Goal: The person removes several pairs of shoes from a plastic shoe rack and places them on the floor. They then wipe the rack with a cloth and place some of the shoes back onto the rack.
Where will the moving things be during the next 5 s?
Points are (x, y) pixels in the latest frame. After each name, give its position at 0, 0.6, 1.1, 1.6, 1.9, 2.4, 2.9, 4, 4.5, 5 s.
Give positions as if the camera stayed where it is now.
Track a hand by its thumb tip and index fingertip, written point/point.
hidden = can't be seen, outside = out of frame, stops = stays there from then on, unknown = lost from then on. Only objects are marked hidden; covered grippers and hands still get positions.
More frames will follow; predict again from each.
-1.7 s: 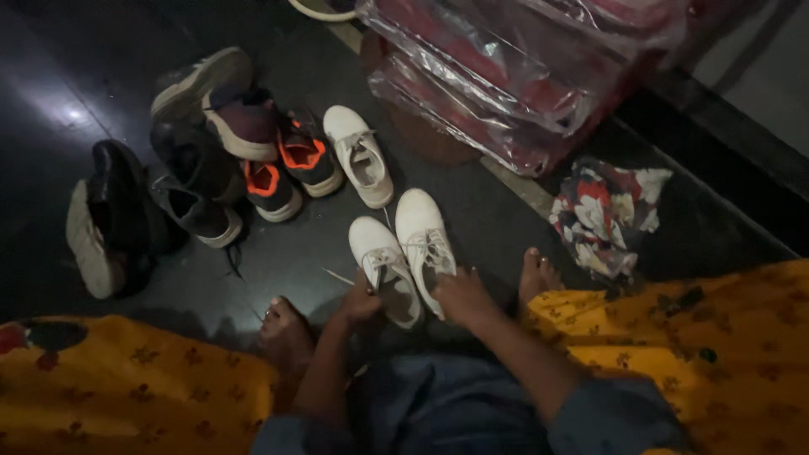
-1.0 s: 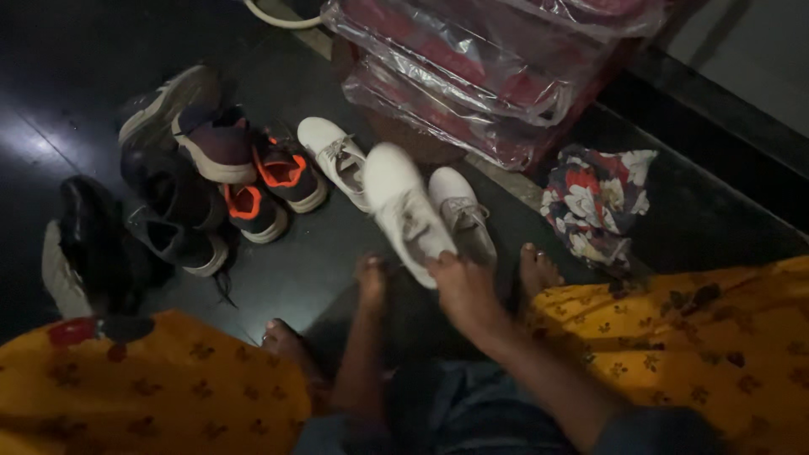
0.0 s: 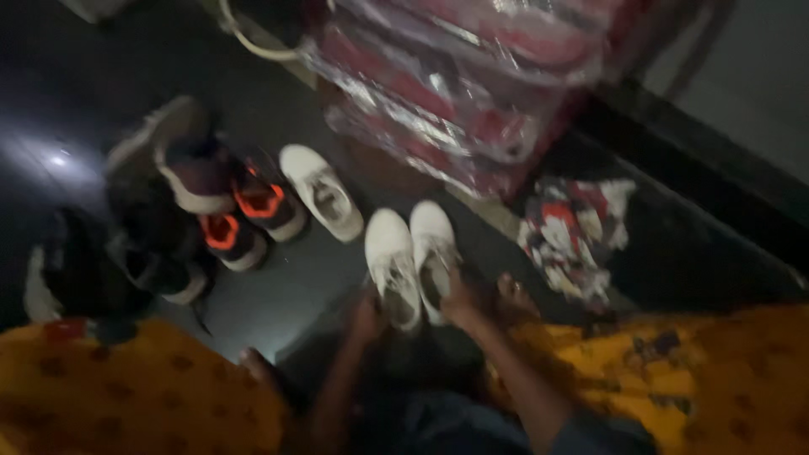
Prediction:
white lace-up sneaker: (435, 257) (466, 261) stops
white lace-up sneaker: (393, 268) (378, 278) stops
white sneaker with grey laces: (321, 191) (321, 191) (321, 191) (321, 191) (321, 191) (321, 191) (323, 207) (364, 291) (362, 282) (354, 296)
white sneaker with grey lining: hidden outside outside outside outside (290, 277) (301, 280) (315, 303) (317, 298) (320, 329)
left hand: (392, 311)/(384, 291) (330, 308)/(330, 311) (323, 284)/(322, 280) (322, 271)/(323, 266) (287, 272)/(296, 266) (286, 317)/(304, 319) (319, 307)/(303, 297) (333, 337)/(325, 348) (357, 346)/(346, 347) (353, 361)/(352, 361)
right hand: (445, 303)/(451, 268) (337, 235)/(324, 215) outside outside (256, 84)/(256, 73) (310, 317)/(305, 312) (345, 253)/(336, 241) (380, 361)/(375, 361) (370, 352)/(366, 347) (360, 352)/(349, 330)

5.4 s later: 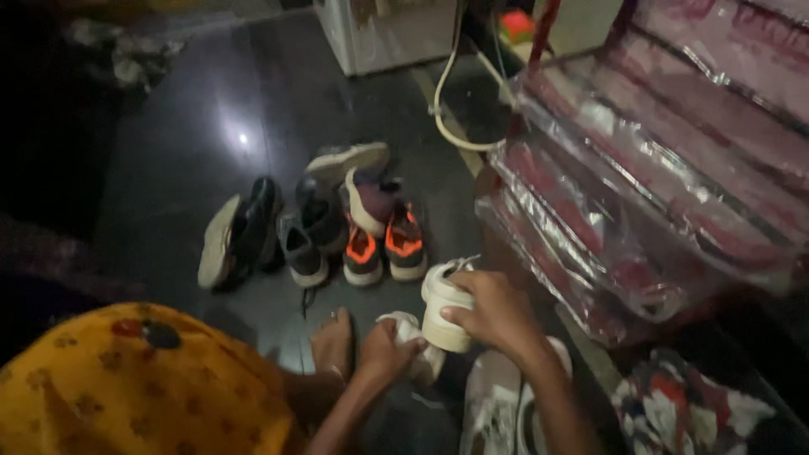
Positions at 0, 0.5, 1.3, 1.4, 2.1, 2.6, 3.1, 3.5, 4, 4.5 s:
white sneaker with grey laces: (449, 303) (589, 55) (618, 89) (623, 98) (639, 88) (623, 83) (624, 81) (619, 95) (621, 96) (605, 100)
white sneaker with grey lining: (411, 344) (505, 31) (553, 83) (558, 89) (568, 87) (542, 79) stops
left hand: (423, 343)/(406, 329) (477, 63)/(486, 24) (553, 72)/(562, 34) (560, 82)/(565, 32) (562, 92)/(558, 29) (540, 74)/(528, 42) (558, 86)/(519, 42) (574, 113)/(522, 46) (574, 106)/(529, 45) (557, 118)/(524, 59)
right hand: (445, 315)/(451, 283) (573, 76)/(594, 46) (578, 105)/(613, 62) (579, 108)/(627, 72) (583, 113)/(643, 65) (572, 100)/(634, 50) (565, 104)/(621, 51) (577, 117)/(649, 81) (567, 133)/(636, 94) (589, 130)/(639, 76)

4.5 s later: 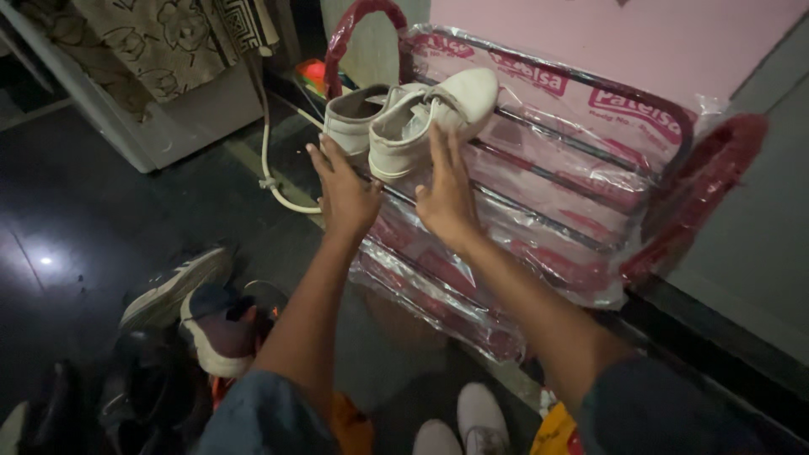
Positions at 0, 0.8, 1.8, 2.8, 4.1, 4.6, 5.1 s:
white lace-up sneaker: (482, 422) (485, 450) (465, 441) (411, 359) (399, 449) (399, 449) (421, 441)
white lace-up sneaker: (437, 440) outside (386, 433) (281, 398) (350, 440) (340, 445) (347, 424)
left hand: (382, 184)/(321, 136) outside/(419, 454) outside (235, 425)/(268, 401) outside/(373, 445) outside/(368, 450) outside
right hand: (418, 189)/(439, 127) outside/(468, 447) outside (401, 389)/(386, 372) (382, 382)/(404, 334) (343, 426)/(347, 379) outside

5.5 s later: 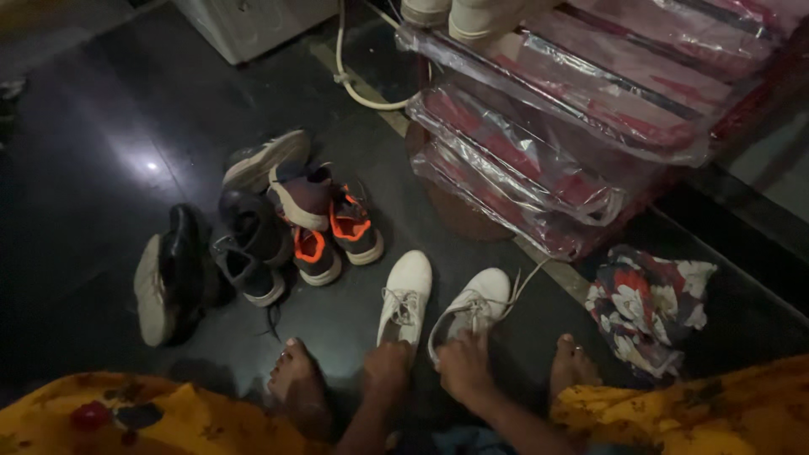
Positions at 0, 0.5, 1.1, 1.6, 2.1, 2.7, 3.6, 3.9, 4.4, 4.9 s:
white lace-up sneaker: (470, 313) (496, 250) (449, 226) (549, 8) outside (692, 59) (686, 60) (683, 43) (662, 36) (665, 36)
white lace-up sneaker: (404, 303) (360, 264) (380, 232) outside outside outside outside outside outside (607, 10)
left hand: (400, 358)/(401, 355) (339, 259)/(352, 259) (403, 234)/(376, 223) (438, 95)/(432, 60) (561, 8)/outside (606, 75)/(624, 35) (583, 70)/outside (590, 77)/outside (582, 71)/(558, 11) (582, 83)/(549, 7)
right hand: (440, 367)/(444, 359) (514, 224)/(511, 228) (439, 219)/(444, 210) (510, 93)/(547, 20) (653, 9)/outside (637, 95)/(667, 66) (630, 103)/(662, 65) (627, 83)/(664, 55) (594, 81)/(627, 50) (592, 85)/(629, 40)

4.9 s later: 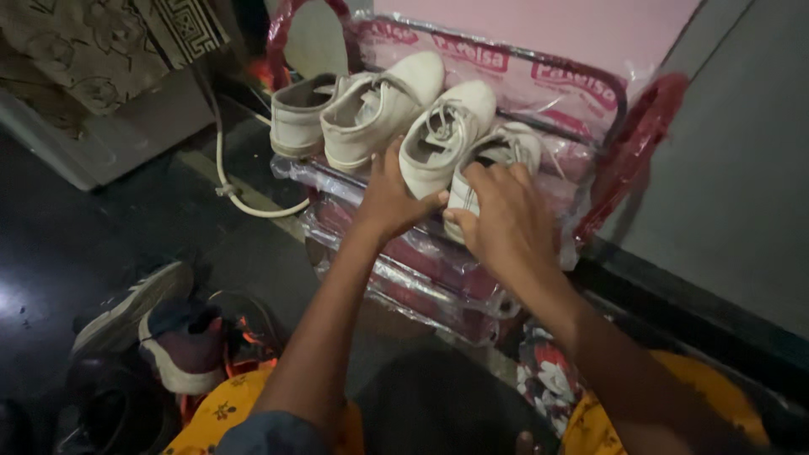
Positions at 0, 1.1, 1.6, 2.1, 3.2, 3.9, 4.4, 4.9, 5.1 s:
white sneaker with grey laces: (382, 110) (380, 103) (379, 103) (379, 103) (379, 103) (379, 103) (371, 106) (365, 101) (362, 109)
left hand: (445, 198)/(399, 135) (387, 163)/(362, 131) (395, 181)/(377, 142) (422, 203)/(394, 149) (295, 253)/(271, 212) (232, 271)/(215, 243) (258, 206)/(216, 148) (277, 176)/(267, 121) (289, 180)/(268, 118)
right hand: (447, 217)/(467, 176) (447, 235)/(472, 172) (452, 232)/(471, 179) (456, 231)/(470, 178) (339, 298)/(317, 276) (311, 235)/(292, 191) (324, 180)/(321, 125) (321, 120)/(326, 108) (308, 144)/(320, 116)

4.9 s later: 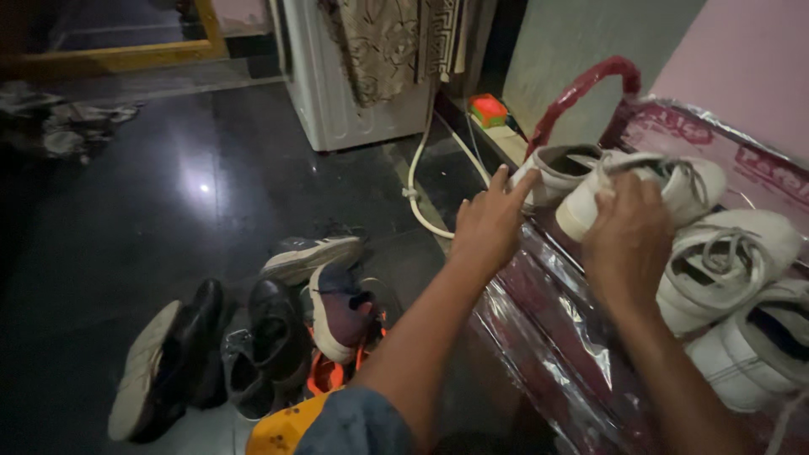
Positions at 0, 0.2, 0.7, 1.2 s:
white sneaker with grey laces: (640, 192) (632, 199) (623, 212) (622, 214)
left hand: (509, 219)/(533, 171) (518, 228)/(534, 168) (541, 242)/(549, 196) (529, 266)/(540, 234)
right hand: (600, 195)/(611, 187) (571, 210)/(599, 191) (558, 232)/(593, 197) (554, 245)/(598, 195)

